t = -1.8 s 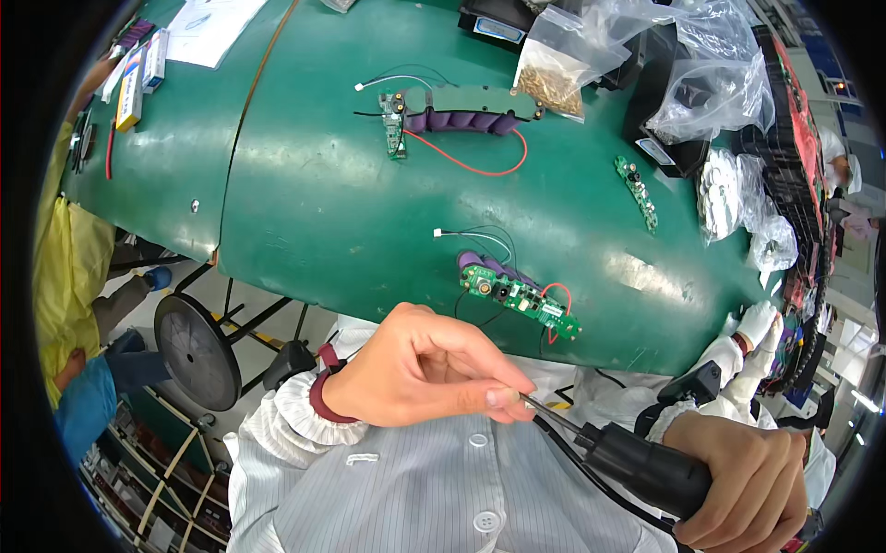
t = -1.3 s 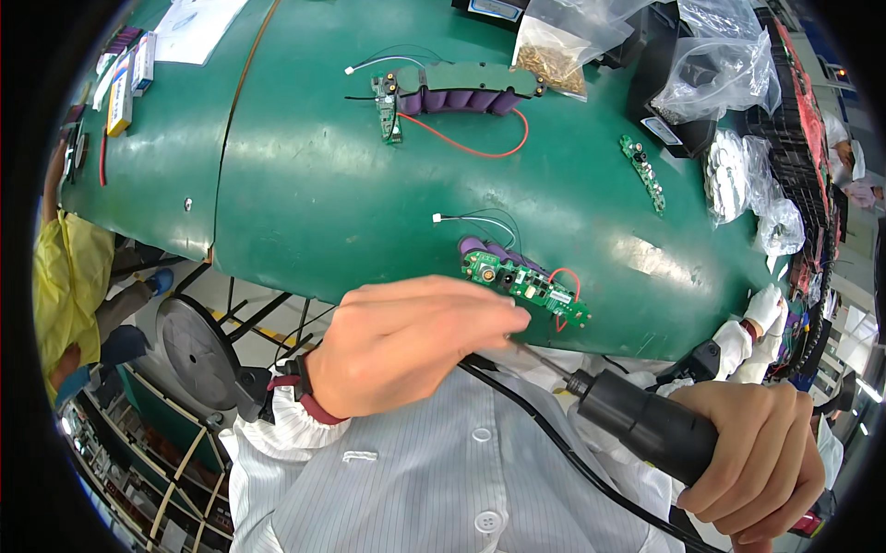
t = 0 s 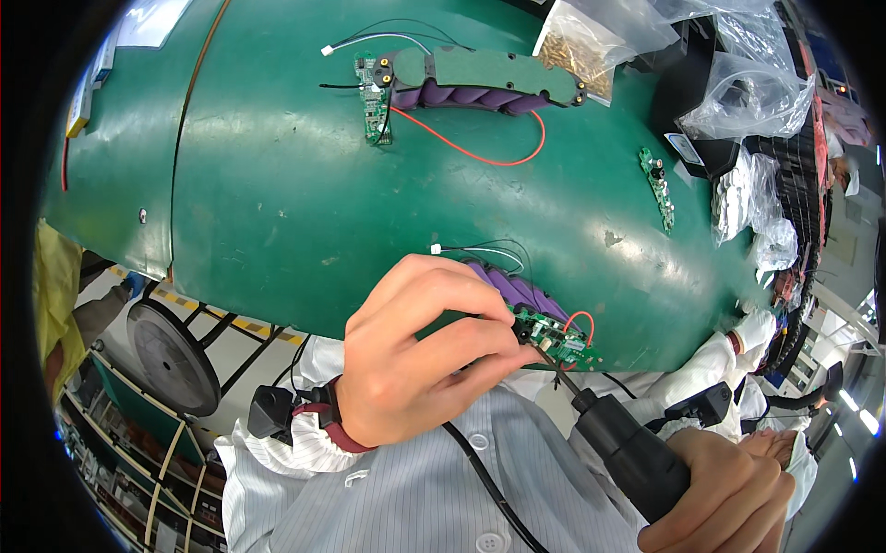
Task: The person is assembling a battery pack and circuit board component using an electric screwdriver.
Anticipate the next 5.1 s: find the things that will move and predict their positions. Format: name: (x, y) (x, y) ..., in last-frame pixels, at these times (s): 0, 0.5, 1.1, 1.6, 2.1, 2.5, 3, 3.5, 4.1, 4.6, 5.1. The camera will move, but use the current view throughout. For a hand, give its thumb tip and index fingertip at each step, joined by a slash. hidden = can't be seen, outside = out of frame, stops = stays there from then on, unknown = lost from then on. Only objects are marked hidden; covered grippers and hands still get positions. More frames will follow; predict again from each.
black and red electric screwdriver: (645, 467) (646, 466) (644, 471) (640, 467) (656, 547) outside (638, 428) (436, 390) (251, 323) (291, 300) (314, 284)
purple battery pack with circuit board: (523, 304) (538, 320) (566, 337) (572, 339) (548, 316) (208, 242) hidden (76, 143) stops
left hand: (518, 354)/(500, 343) (519, 357)/(514, 336) (516, 347)/(537, 322) (521, 346)/(539, 322) (524, 336)/(553, 288) (234, 238)/(199, 200) (89, 127)/(79, 134) unknown

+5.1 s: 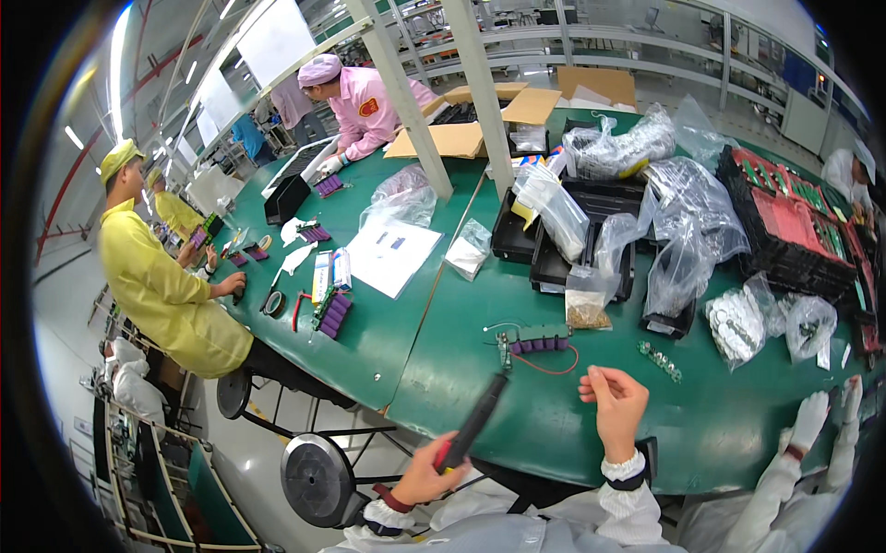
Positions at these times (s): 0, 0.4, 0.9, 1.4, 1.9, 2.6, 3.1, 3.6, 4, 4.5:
black and red electric screwdriver: (468, 431) (427, 366) stops
left hand: (467, 468)/(463, 436) (431, 388)/(413, 369) (350, 162)/(355, 158) (407, 138)/(395, 129) (404, 127)/(400, 127) (405, 125)/(402, 128) (400, 123)/(397, 126) (395, 129)/(395, 129) (450, 148)/(455, 149) (585, 466)/(595, 459)
right hand: (592, 371)/(586, 370) (612, 401)/(610, 399) (606, 436)/(607, 435) (629, 433)/(629, 430) (618, 442)/(621, 429) (628, 436)/(626, 439) (628, 437)/(625, 439) (623, 436)/(620, 437) (619, 434)/(616, 432) (593, 476)/(602, 463)

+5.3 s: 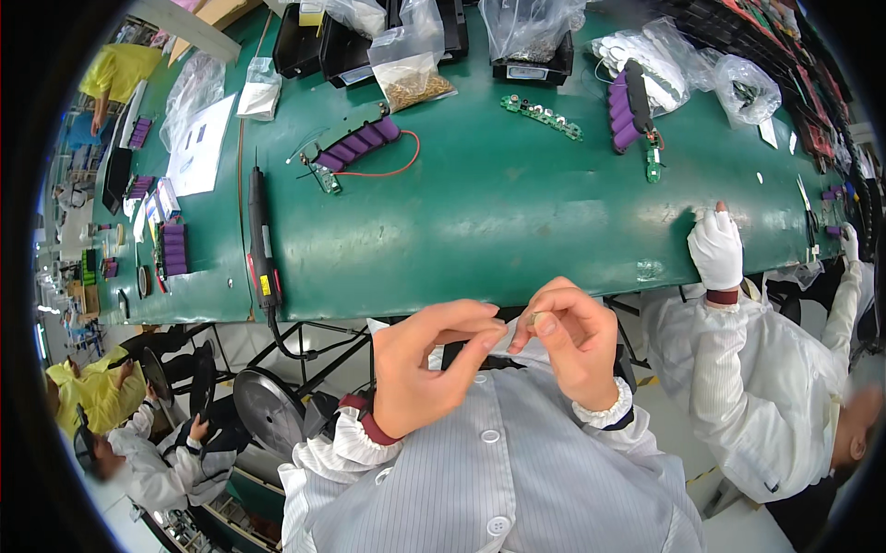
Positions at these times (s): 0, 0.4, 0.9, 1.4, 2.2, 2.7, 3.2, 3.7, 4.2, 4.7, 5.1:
small silver magnet: (501, 306) (506, 311) hidden hidden (512, 340) (492, 269) (494, 267) hidden hidden hidden hidden
left hand: (490, 334)/(491, 314) (492, 321)/(498, 307) (477, 318)/(497, 295) (471, 296)/(486, 282) (489, 326)/(504, 327) (484, 276)/(485, 266) (485, 272)/(485, 266) (415, 264)/(414, 261) (421, 266)/(423, 261) (422, 272)/(426, 268) (305, 350)/(318, 352)
right hand: (534, 323)/(524, 317) (510, 319)/(510, 309) (503, 315)/(504, 298) (518, 292)/(517, 277) (517, 334)/(516, 318) (513, 308)/(516, 287) (520, 299)/(518, 276) (634, 48)/(632, 62) outside outside (281, 240)/(268, 242)

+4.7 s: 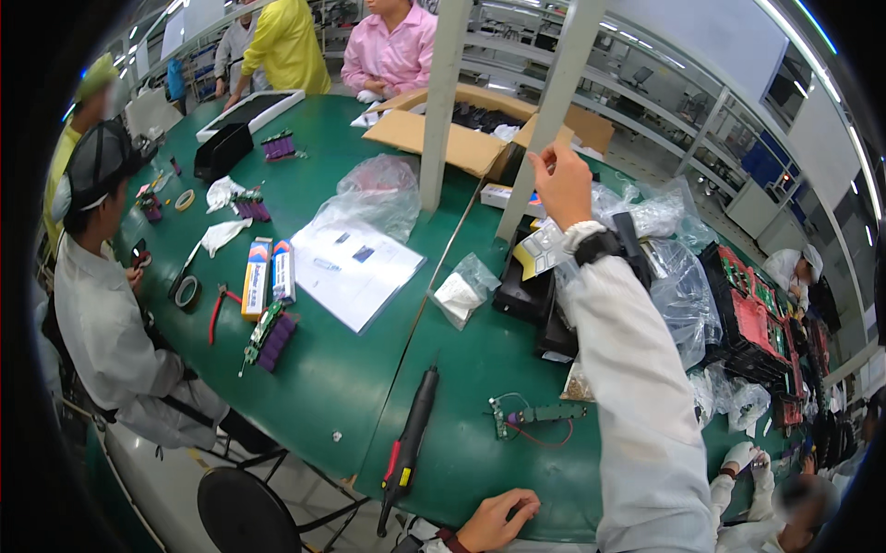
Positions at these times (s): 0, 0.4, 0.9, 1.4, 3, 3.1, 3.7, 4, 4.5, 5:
black and red electric screwdriver: (410, 440) (418, 427) (466, 512) (689, 541) outside outside outside outside (690, 551) (685, 552)
small silver magnet: hidden hidden hidden hidden (602, 529) (602, 529) (592, 534) (604, 530) (640, 507) (628, 512)
left hand: (534, 507)/(534, 504) (446, 540)/(446, 542) (326, 507)/(331, 498) (526, 496)/(527, 489) (598, 534)/(603, 524) (599, 535)/(604, 522) (588, 535)/(598, 528) (587, 539)/(603, 511) (564, 512)/(568, 501) (572, 514)/(575, 506)
right hand: (530, 162)/(543, 168) (413, 427)/(400, 421) (441, 504)/(439, 509) (726, 547)/(721, 523) outside outside outside outside outside outside

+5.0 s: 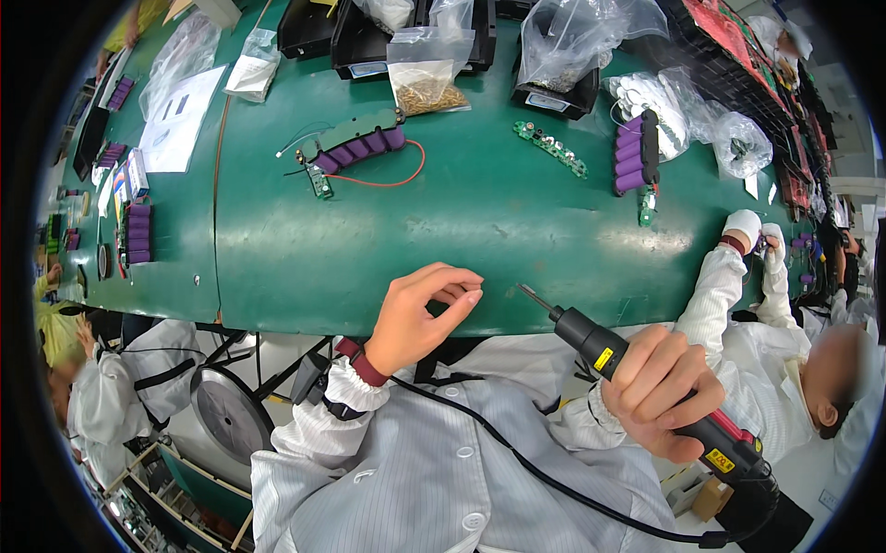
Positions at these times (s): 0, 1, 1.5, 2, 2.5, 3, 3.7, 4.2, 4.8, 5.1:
black and red electric screwdriver: (656, 387) (363, 395) (194, 264) (239, 211) (231, 220) stops
purple battery pack with red wire: (357, 141) (357, 141) (357, 141) (375, 141) (539, 264) (536, 244) (540, 237) (489, 248) (471, 252) (457, 265)
small silver magnet: (529, 290) hidden hidden (246, 119) hidden hidden hidden hidden hidden hidden
left hand: (473, 295)/(477, 282) (259, 328)/(307, 290) (183, 210)/(199, 226) (254, 186)/(237, 194) (398, 277)/(402, 217) (461, 306)/(475, 224) (484, 296)/(495, 276) (455, 318)/(447, 290) (437, 262)/(443, 236) (420, 268)/(435, 238)
right hand: (693, 464)/(666, 423) (341, 446)/(297, 406) (395, 159)/(410, 94) (393, 153)/(412, 132) (550, 277)/(559, 253) (548, 261)/(558, 237) (553, 258)/(568, 227) (518, 260)/(520, 224) (536, 258)/(543, 247) (547, 258)/(557, 241)

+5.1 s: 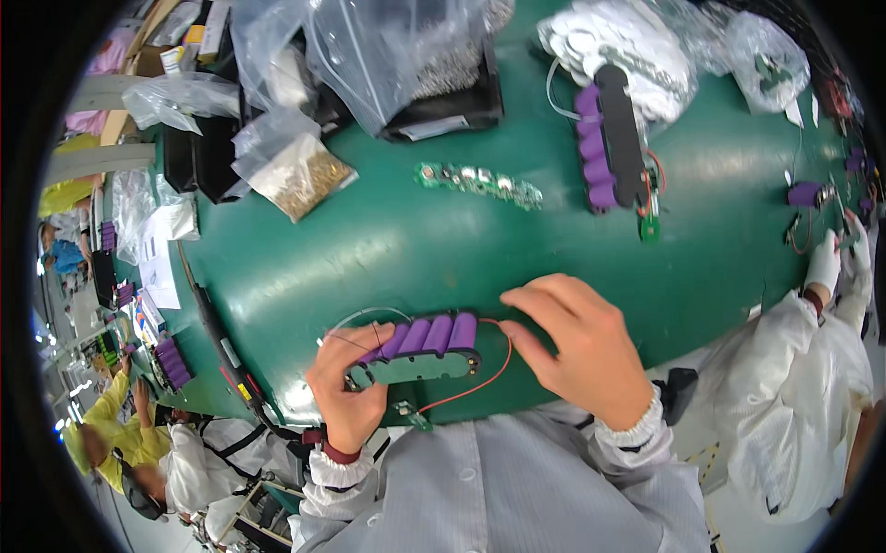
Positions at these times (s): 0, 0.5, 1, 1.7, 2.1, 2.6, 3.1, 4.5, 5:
purple battery pack with red wire: (415, 353) (420, 342) (448, 314) (401, 343) (397, 338) (416, 325) (425, 324) stops
long green circuit board: (479, 182) (481, 194) (510, 214) (417, 404) (390, 364) (400, 357) (404, 359) (405, 351) (405, 352)
left hand: (383, 361)/(382, 334) (402, 374)/(377, 326) (441, 427)/(434, 420) (395, 410)/(326, 368) (378, 386)/(346, 360) (392, 377)/(360, 343) (403, 374)/(374, 344) (406, 364)/(382, 337) (405, 363)/(381, 339)
right hand: (512, 326)/(517, 308) (516, 225)/(520, 197) (536, 234)/(543, 211) (455, 409)/(452, 369) (484, 105)/(463, 15) outside (486, 12)/(489, 2) (470, 17)/(472, 14) outside

